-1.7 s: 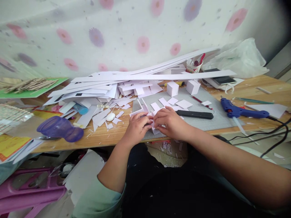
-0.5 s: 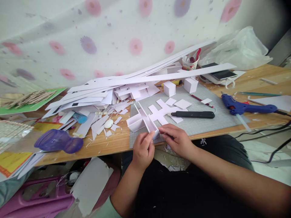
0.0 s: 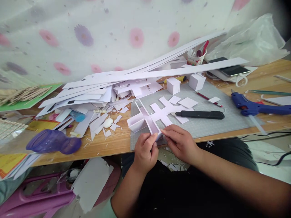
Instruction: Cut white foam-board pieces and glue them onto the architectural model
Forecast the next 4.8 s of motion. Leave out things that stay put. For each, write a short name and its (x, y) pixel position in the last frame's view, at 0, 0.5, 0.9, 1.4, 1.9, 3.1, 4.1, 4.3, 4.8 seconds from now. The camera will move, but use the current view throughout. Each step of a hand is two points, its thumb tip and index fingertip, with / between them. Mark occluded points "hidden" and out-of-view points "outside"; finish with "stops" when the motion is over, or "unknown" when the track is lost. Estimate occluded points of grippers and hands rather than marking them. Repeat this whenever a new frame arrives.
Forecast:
left hand: (154, 143)/(159, 135) (154, 143)/(157, 134) (155, 141)/(159, 137) (156, 140)/(159, 140) (157, 139)/(158, 141) (155, 140)/(160, 137) (153, 141)/(153, 136) (152, 140)/(153, 136) (153, 139)/(154, 138)

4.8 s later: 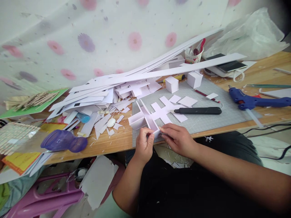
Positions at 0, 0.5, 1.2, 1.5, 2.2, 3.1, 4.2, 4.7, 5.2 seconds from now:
left hand: (152, 135)/(154, 134) (153, 134)/(155, 134) (153, 135)/(155, 133) (152, 136)/(154, 132) (149, 132)/(153, 132) (152, 142)/(149, 137) (144, 141)/(147, 142) (150, 141)/(153, 133) (153, 138)/(156, 134)
right hand: (164, 135)/(157, 132) (159, 135)/(159, 132) (157, 134)/(159, 133) (157, 134)/(159, 133) (159, 134)/(159, 133) (161, 135)/(160, 132) (163, 135)/(161, 133) stops

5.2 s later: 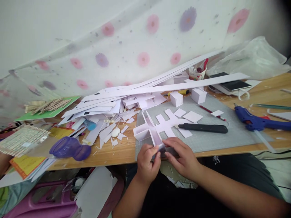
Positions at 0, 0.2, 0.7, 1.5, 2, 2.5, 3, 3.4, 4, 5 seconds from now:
white foam-board model: (157, 128) (157, 128) (156, 127) (156, 126) (157, 126) (151, 128) (152, 133) (151, 134) (149, 136) (162, 130)
black utility knife: (203, 128) (203, 128) (203, 128) (203, 128) (203, 128) (202, 133) (214, 120) stops
white rectangular foam-board piece: (193, 117) (193, 117) (193, 117) (193, 117) (193, 117) (193, 117) (193, 117) (193, 136) (216, 137) (217, 131)
left hand: (157, 153)/(160, 149) (157, 152)/(160, 149) (159, 150)/(159, 149) (157, 145)/(149, 138) (156, 141)/(147, 134) (145, 142)/(141, 139) (145, 149)/(140, 146) (142, 151)/(133, 147) (133, 148)/(128, 145) (151, 114)/(160, 113)
right hand: (168, 153)/(162, 143) (169, 150)/(163, 142) (169, 151)/(160, 143) (170, 154)/(160, 142) (185, 141)/(178, 135) (191, 141)/(183, 134) (197, 118)/(195, 112) (191, 142)/(188, 129) (209, 130)/(211, 132) (214, 124)/(216, 127)

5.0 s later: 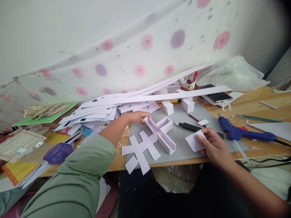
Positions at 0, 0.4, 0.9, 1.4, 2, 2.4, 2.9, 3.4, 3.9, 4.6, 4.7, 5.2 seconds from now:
white rectangular foam-board piece: (196, 141) (194, 140) (194, 141) (195, 142) (193, 143) (181, 158) (164, 167) (162, 171) (172, 162) (164, 153) stops
left hand: (144, 122)/(151, 121) (146, 117)/(148, 115) (157, 138)/(157, 138) (109, 147)/(109, 148) (109, 188)/(113, 188) (118, 179)/(118, 184) (116, 174)/(118, 177) (131, 171)/(132, 172) (156, 152)/(160, 142) stops
right hand: (196, 134)/(199, 137) (195, 136)/(197, 136) (194, 137)/(196, 136) (195, 138)/(197, 137) (193, 140)/(194, 138) (183, 157)/(182, 159) (170, 168)/(168, 170) (170, 171)/(165, 171) (177, 161)/(171, 156) (170, 153)/(161, 148) (171, 152)/(160, 149) (170, 151)/(163, 148)

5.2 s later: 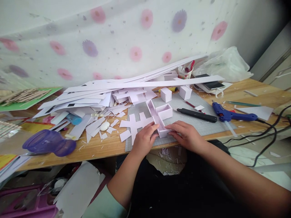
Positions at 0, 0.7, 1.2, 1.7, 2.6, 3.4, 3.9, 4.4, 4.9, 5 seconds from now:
black utility knife: (197, 114) (197, 114) (197, 114) (197, 114) (197, 114) (197, 152) (194, 163) (192, 167) (192, 162) (193, 161)
white rectangular foam-board piece: (166, 133) (167, 134) (166, 133) (164, 132) (170, 146) (169, 153) (172, 165) (175, 172) (174, 172) (172, 168)
left hand: (156, 134)/(160, 126) (156, 135)/(160, 126) (161, 133)/(163, 126) (157, 136)/(160, 129) (179, 165)/(172, 136) (181, 167)/(169, 143) (185, 183)/(173, 159) (187, 189)/(176, 167) (186, 190)/(175, 166) (183, 184)/(174, 159)
right hand: (171, 132)/(164, 129) (170, 132)/(170, 133) (170, 131)/(169, 133) (168, 131)/(168, 132) (174, 137)/(173, 136) (189, 156)/(179, 145) (187, 161)/(185, 162) (188, 166)/(185, 165) (182, 159)/(181, 158) (180, 159)/(182, 161)

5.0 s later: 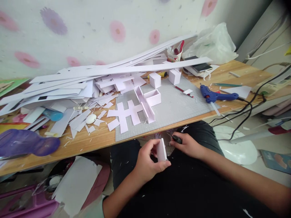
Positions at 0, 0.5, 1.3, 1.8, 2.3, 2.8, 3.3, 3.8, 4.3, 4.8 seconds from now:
black utility knife: (181, 142) (177, 138) (175, 114) (172, 114) (169, 115) (174, 139) (172, 148) (172, 147) (181, 146) (197, 140)
white rectangular foam-board piece: (161, 151) (159, 146) (155, 118) (154, 119) (154, 119) (153, 118) (153, 118) (154, 118) (156, 119) (169, 116)
left hand: (171, 163)/(163, 143) (163, 161)/(161, 132) (140, 122)/(145, 113) (145, 120)/(149, 116) (151, 119)/(150, 118) (151, 118)/(150, 120) (151, 118)/(150, 121) (150, 118)/(151, 120) (153, 119)/(153, 124) (166, 117)/(167, 122)
right hand: (169, 142)/(171, 143) (163, 141)/(164, 139) (163, 115)/(163, 115) (163, 115)/(164, 115) (162, 115)/(163, 114) (166, 129)/(161, 129) (160, 129)/(158, 136) (159, 129)/(158, 135) (165, 131)/(167, 140) (182, 126)/(186, 133)

